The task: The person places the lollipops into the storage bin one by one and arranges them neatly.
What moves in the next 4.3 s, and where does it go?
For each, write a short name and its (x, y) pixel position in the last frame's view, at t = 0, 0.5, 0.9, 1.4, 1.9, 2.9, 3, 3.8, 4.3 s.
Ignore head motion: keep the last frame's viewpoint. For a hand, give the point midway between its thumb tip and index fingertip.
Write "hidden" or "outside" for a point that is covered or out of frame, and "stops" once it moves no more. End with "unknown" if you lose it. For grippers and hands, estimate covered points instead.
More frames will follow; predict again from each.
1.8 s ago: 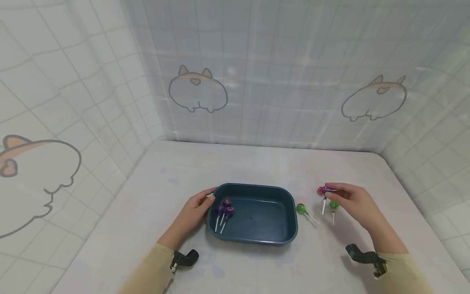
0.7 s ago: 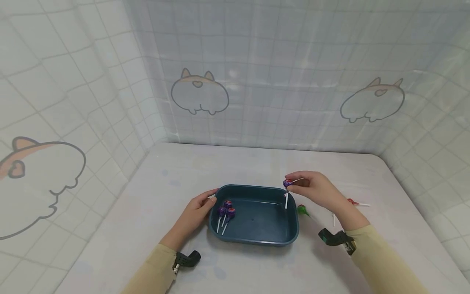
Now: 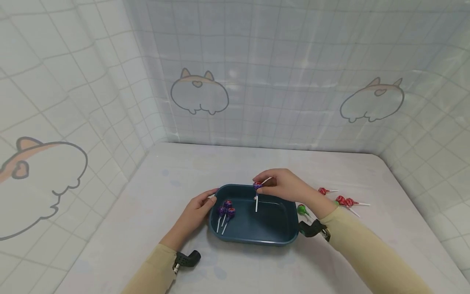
purple lollipop: (257, 190) (243, 197) (239, 204) (238, 209) stops
right hand: (250, 188) (235, 195) (231, 203) (230, 208) (228, 209) (230, 207) (231, 205) (249, 185) (273, 182)

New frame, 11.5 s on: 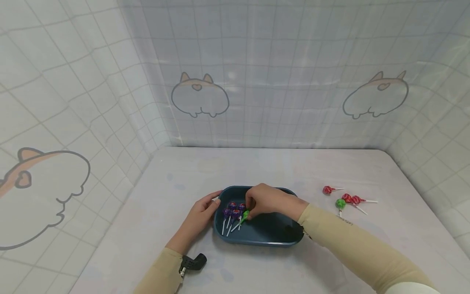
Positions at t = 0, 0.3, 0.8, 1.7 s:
right hand: (241, 216) (240, 205) (256, 189) (304, 186)

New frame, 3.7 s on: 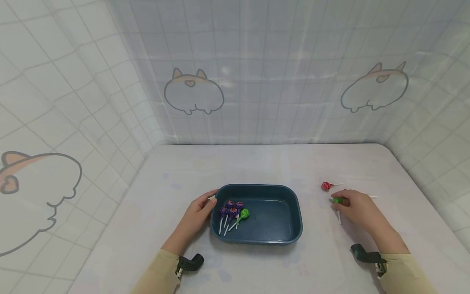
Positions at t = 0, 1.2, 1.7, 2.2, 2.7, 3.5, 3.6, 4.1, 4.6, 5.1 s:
green lollipop: (337, 203) (331, 197) (329, 197) (315, 192) (292, 194) (259, 199) (257, 200) (252, 209) stops
right hand: (328, 205) (324, 195) (323, 192) (309, 189) (285, 190) (251, 199) (249, 200) (243, 206) (245, 210) (242, 211)

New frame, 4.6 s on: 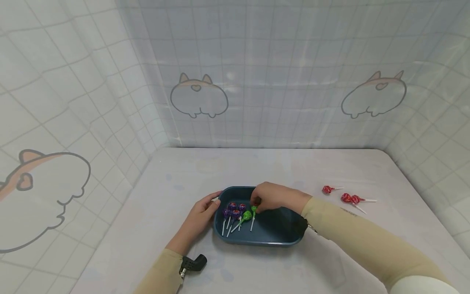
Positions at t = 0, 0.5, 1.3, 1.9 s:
right hand: (247, 211) (245, 212) (246, 209) (255, 196)

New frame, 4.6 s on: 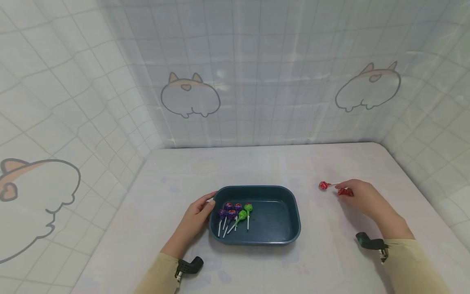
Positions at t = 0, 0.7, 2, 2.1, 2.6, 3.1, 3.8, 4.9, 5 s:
red lollipop: (343, 192) (338, 186) (321, 186) (321, 186) (313, 186) (293, 185) (267, 198) (255, 216) (255, 216)
right hand: (333, 195) (329, 187) (314, 185) (314, 185) (308, 185) (288, 185) (261, 197) (248, 215) (248, 215)

